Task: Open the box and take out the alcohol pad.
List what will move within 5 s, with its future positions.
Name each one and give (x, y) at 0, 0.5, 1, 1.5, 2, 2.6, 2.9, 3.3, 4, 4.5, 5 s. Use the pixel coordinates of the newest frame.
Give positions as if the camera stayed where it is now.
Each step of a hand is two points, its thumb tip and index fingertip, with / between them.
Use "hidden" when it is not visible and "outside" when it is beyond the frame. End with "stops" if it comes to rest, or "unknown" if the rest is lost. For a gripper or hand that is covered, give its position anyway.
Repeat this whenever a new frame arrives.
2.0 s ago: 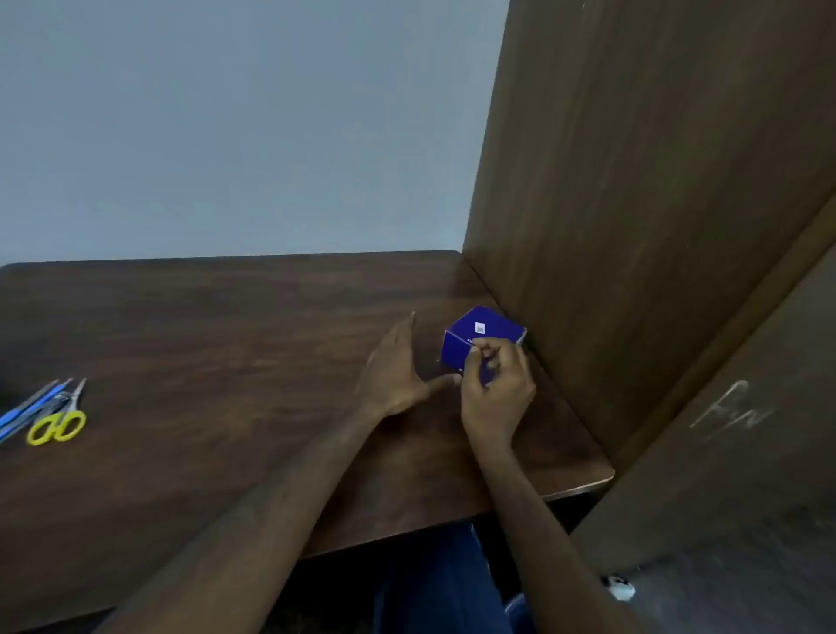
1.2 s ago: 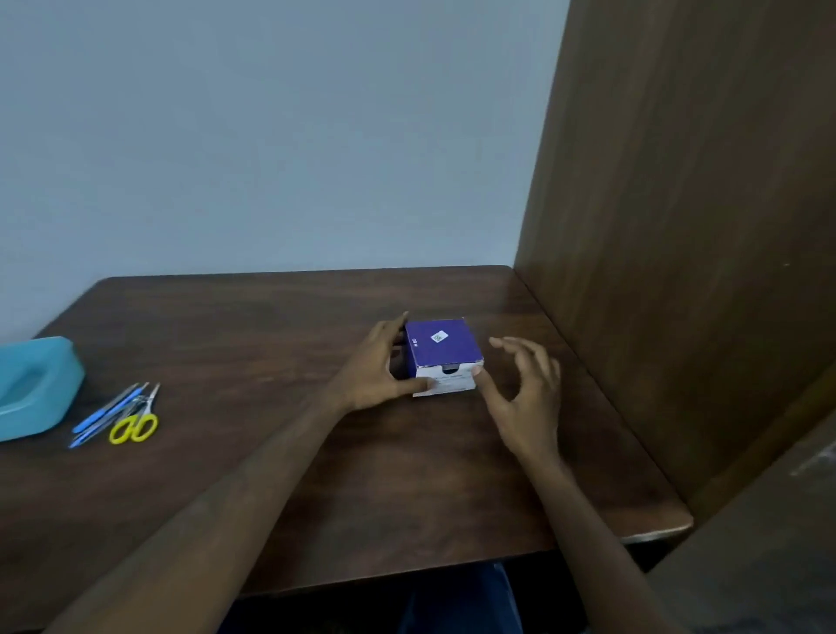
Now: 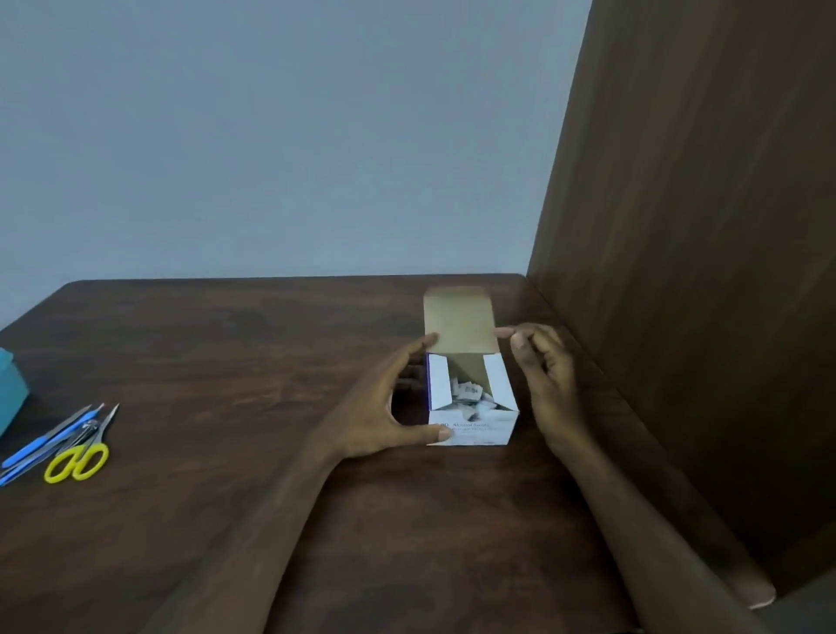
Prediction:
purple and white cardboard box: (472, 397) (468, 400) (467, 403) (475, 397) (468, 391) (468, 388) (468, 388) (466, 386) (468, 388) (475, 382) (519, 381)
white printed alcohol pad packet: hidden hidden hidden (472, 346) (523, 354) (487, 337) (487, 337) (493, 336) (480, 344) (559, 326) (536, 316)
left hand: (447, 429)/(435, 337) (446, 429)/(433, 344) (445, 429)/(433, 345) (450, 430)/(436, 340) (449, 426)/(412, 307) (447, 415)/(432, 340) (446, 415)/(432, 340) (443, 416)/(432, 339) (442, 416)/(434, 341) (455, 416)/(428, 331) (528, 420)/(488, 331)
right hand: (511, 335)/(494, 340) (470, 386)/(461, 377) (450, 396)/(448, 386) (489, 335)/(485, 339) (531, 356)/(522, 344) (475, 363)/(481, 330) (478, 362)/(483, 328) (480, 356)/(490, 322) (465, 378)/(478, 337) (566, 328)/(562, 316) (552, 323)/(556, 308)

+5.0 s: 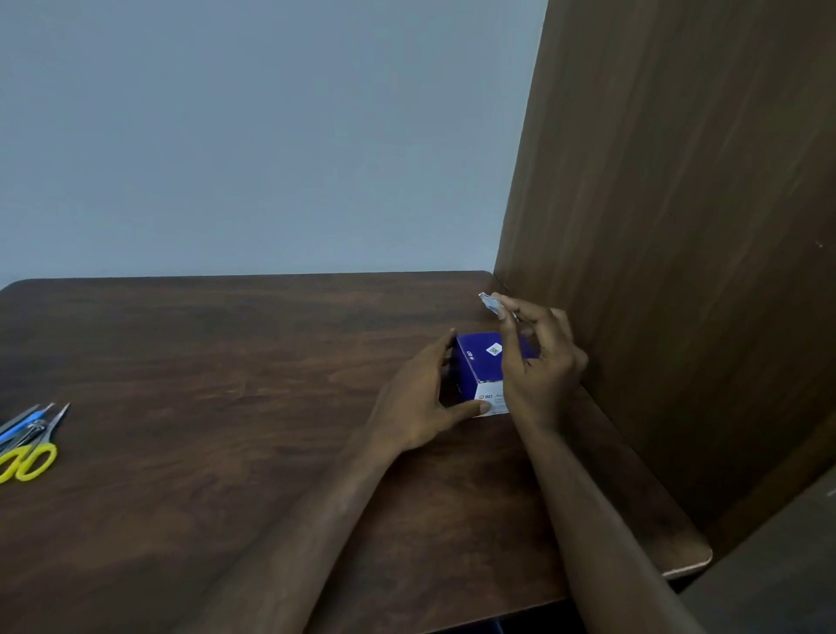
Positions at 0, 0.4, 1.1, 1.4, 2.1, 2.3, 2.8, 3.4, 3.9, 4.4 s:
white printed alcohol pad packet: (494, 305) (435, 300) (262, 335) (260, 334) (261, 341) (264, 348) (263, 346) (320, 322) (348, 337) hidden
small white alcohol pad: hidden hidden hidden hidden hidden (291, 345) (302, 342) (367, 307) (376, 307) (332, 333)
left hand: (489, 407)/(451, 322) (370, 386)/(362, 315) (277, 353)/(261, 307) (272, 349)/(263, 312) (272, 357)/(268, 322) (278, 361)/(275, 327) (275, 362)/(271, 328) (306, 325)/(307, 321) (353, 348)/(344, 329) (277, 340)/(271, 319)
right hand: (509, 311)/(512, 297) (452, 310)/(451, 306) (284, 333)/(288, 337) (290, 335)/(286, 332) (284, 342)/(285, 335) (286, 348)/(291, 341) (308, 339)/(311, 325) (376, 308)/(375, 300) (386, 308)/(384, 299) (338, 333)/(334, 326)

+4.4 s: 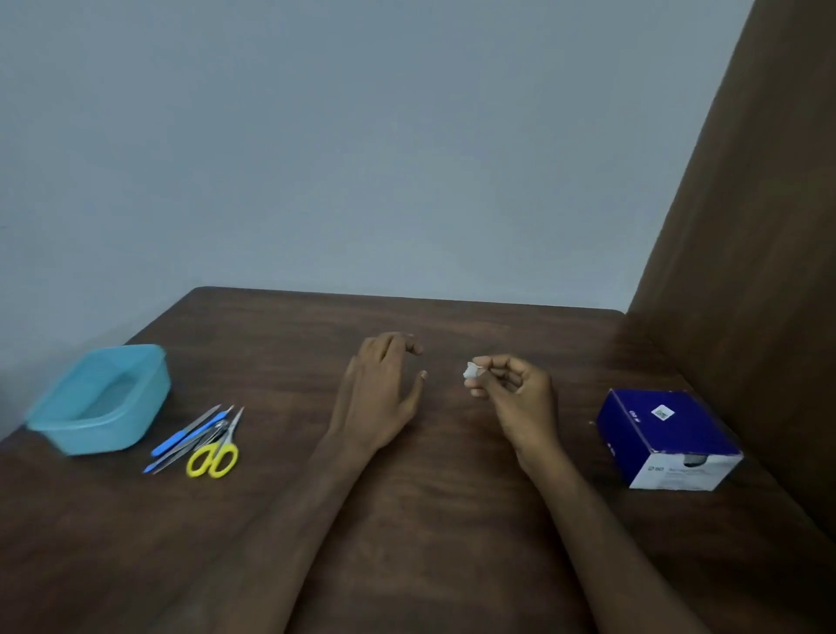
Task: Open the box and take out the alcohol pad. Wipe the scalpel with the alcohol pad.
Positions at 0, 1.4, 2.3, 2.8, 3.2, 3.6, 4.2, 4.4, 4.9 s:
small white alcohol pad: (472, 371) (387, 415) (385, 395) (409, 373) (414, 363) (415, 361) (411, 367) (419, 358) (416, 360)
blue-handled scalpel: (186, 431) (168, 439) (301, 384) (416, 363) (415, 362) (416, 362) (418, 359) (416, 364) (413, 367)
left hand: (421, 373)/(416, 351) (145, 447)/(147, 447) (283, 395)/(281, 390) (400, 377)/(395, 361) (400, 381)/(399, 357) (398, 381)/(397, 353) (398, 382)/(398, 352) (402, 380)/(400, 355) (404, 382)/(409, 375)
right hand: (477, 372)/(476, 365) (386, 414)/(383, 399) (377, 401)/(381, 388) (402, 377)/(420, 367) (409, 365)/(411, 368) (408, 362)/(410, 367) (403, 366)/(409, 368) (413, 356)/(408, 370) (410, 360)/(419, 359)

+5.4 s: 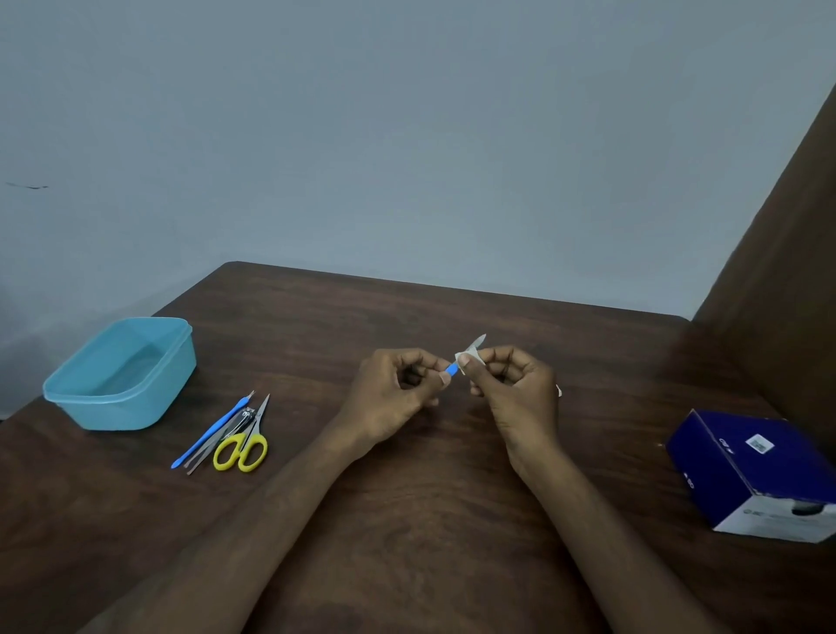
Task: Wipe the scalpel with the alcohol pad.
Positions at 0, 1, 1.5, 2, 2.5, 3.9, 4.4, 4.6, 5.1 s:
small white alcohol pad: (469, 357) (480, 365) (498, 347) (491, 346) (478, 361) (493, 357) (491, 344) (513, 337) (511, 338)
right hand: (462, 356)/(472, 360) (471, 360)/(483, 370) (489, 343)/(498, 354) (489, 339)/(498, 351) (485, 358)/(485, 356) (505, 360)/(498, 356) (494, 353)/(493, 345) (512, 344)/(517, 338) (505, 346)/(515, 354)

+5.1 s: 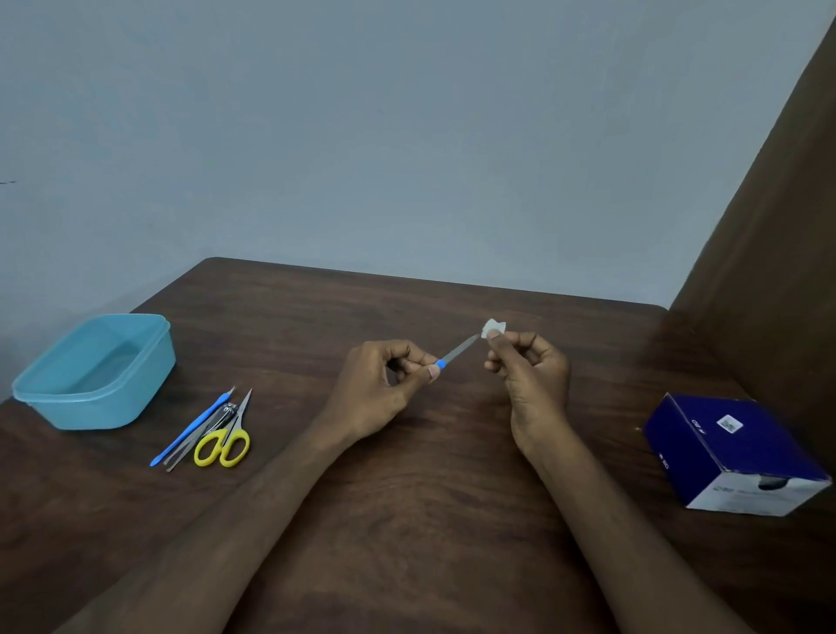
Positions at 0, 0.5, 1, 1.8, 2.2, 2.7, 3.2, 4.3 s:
small white alcohol pad: (492, 328) (477, 333) (449, 352) (454, 373) (450, 377) (447, 372) (458, 367) (453, 368)
blue-handled scalpel: (444, 361) (442, 361) (435, 372) (438, 372) (437, 378) (432, 371) stops
left hand: (434, 367)/(437, 367) (431, 368)/(433, 368) (436, 373)/(430, 366) (434, 371)/(427, 366) (435, 377)/(428, 373) (428, 371)/(424, 367) (420, 366)/(413, 363) (425, 372)/(420, 367)
right hand: (487, 336)/(496, 344) (478, 343)/(488, 351) (467, 358)/(452, 347) (454, 377)/(456, 373) (449, 378)/(446, 374) (448, 370)/(441, 369) (458, 365)/(458, 375) (452, 364)/(451, 373)

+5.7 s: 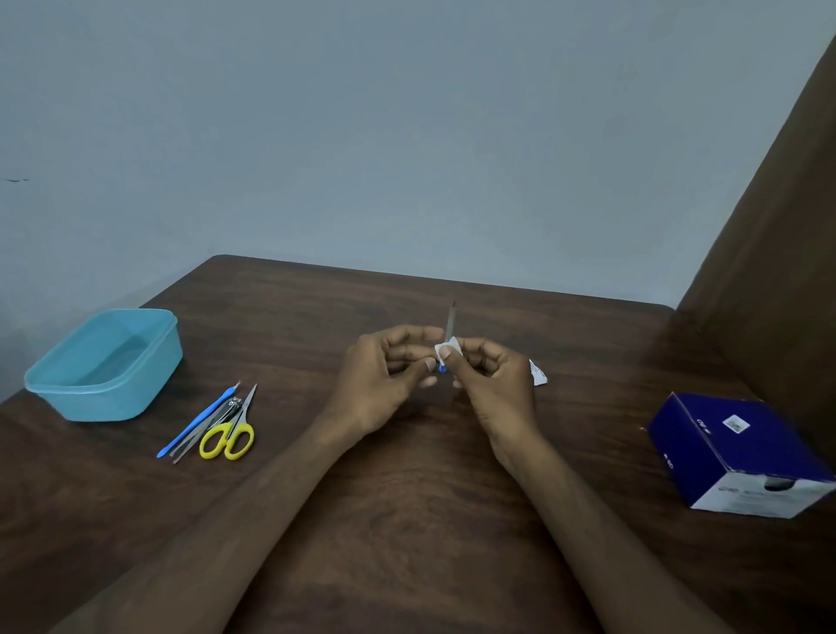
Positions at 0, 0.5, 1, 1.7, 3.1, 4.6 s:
small white alcohol pad: (448, 348) (450, 362) (461, 359) (474, 344) (475, 339) (467, 337)
left hand: (433, 363)/(438, 335) (416, 331)/(415, 330) (416, 343)/(411, 346) (432, 368)/(420, 361) (428, 363)/(417, 369) (430, 360)/(430, 366)
right hand: (445, 348)/(448, 346) (447, 362)/(438, 348) (455, 358)/(449, 340) (463, 344)/(472, 329) (469, 336)/(468, 329) (463, 338)/(460, 331)

